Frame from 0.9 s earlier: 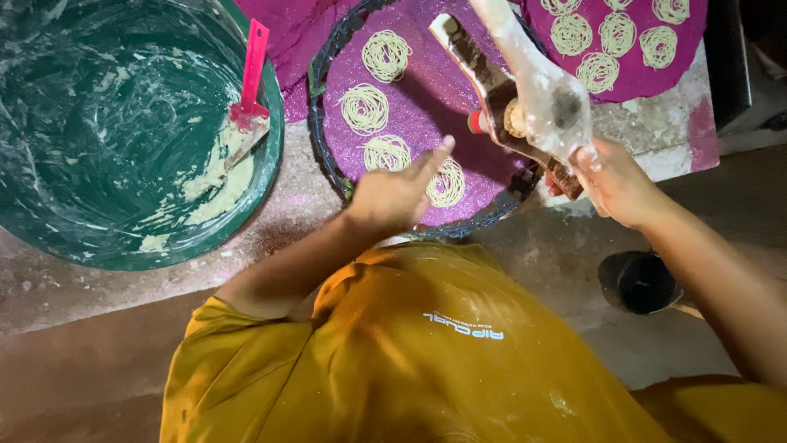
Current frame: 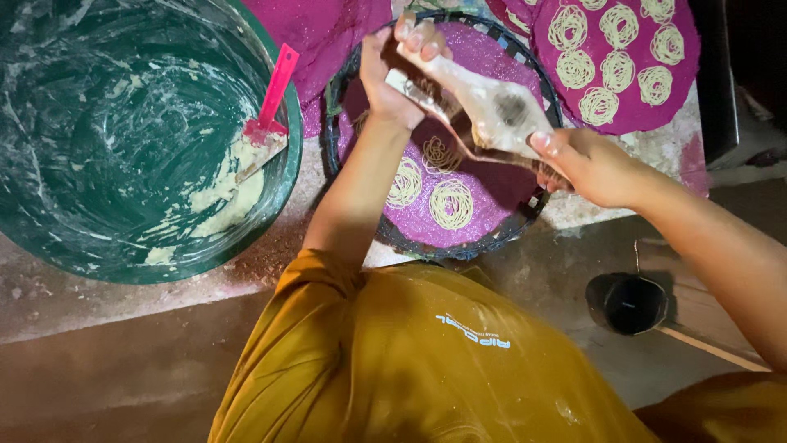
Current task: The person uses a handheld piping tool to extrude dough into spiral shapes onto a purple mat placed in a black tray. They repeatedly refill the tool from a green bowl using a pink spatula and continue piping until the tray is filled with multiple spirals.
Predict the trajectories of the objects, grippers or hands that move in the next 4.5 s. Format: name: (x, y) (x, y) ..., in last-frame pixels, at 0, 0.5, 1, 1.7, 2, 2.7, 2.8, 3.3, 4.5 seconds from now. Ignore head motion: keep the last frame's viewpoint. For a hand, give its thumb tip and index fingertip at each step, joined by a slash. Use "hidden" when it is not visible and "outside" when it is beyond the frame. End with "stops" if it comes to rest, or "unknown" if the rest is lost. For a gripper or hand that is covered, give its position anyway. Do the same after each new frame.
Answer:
white handheld dough press: (492, 113) (497, 98) (510, 82) (485, 70) (473, 74) (484, 44) (487, 44) (526, 23) (536, 177)
left hand: (381, 26)/(395, 39) (386, 7)/(406, 14) (438, 106)/(439, 79) outside outside outside outside (442, 66)/(434, 24) (448, 83)/(469, 115)
right hand: (533, 137)/(536, 173) (538, 125)/(541, 158) (544, 118)/(532, 139) (532, 94)/(528, 139) (519, 92)/(524, 134) (527, 69)/(531, 106) (528, 71)/(530, 107) (557, 69)/(542, 104) (579, 202)/(578, 228)

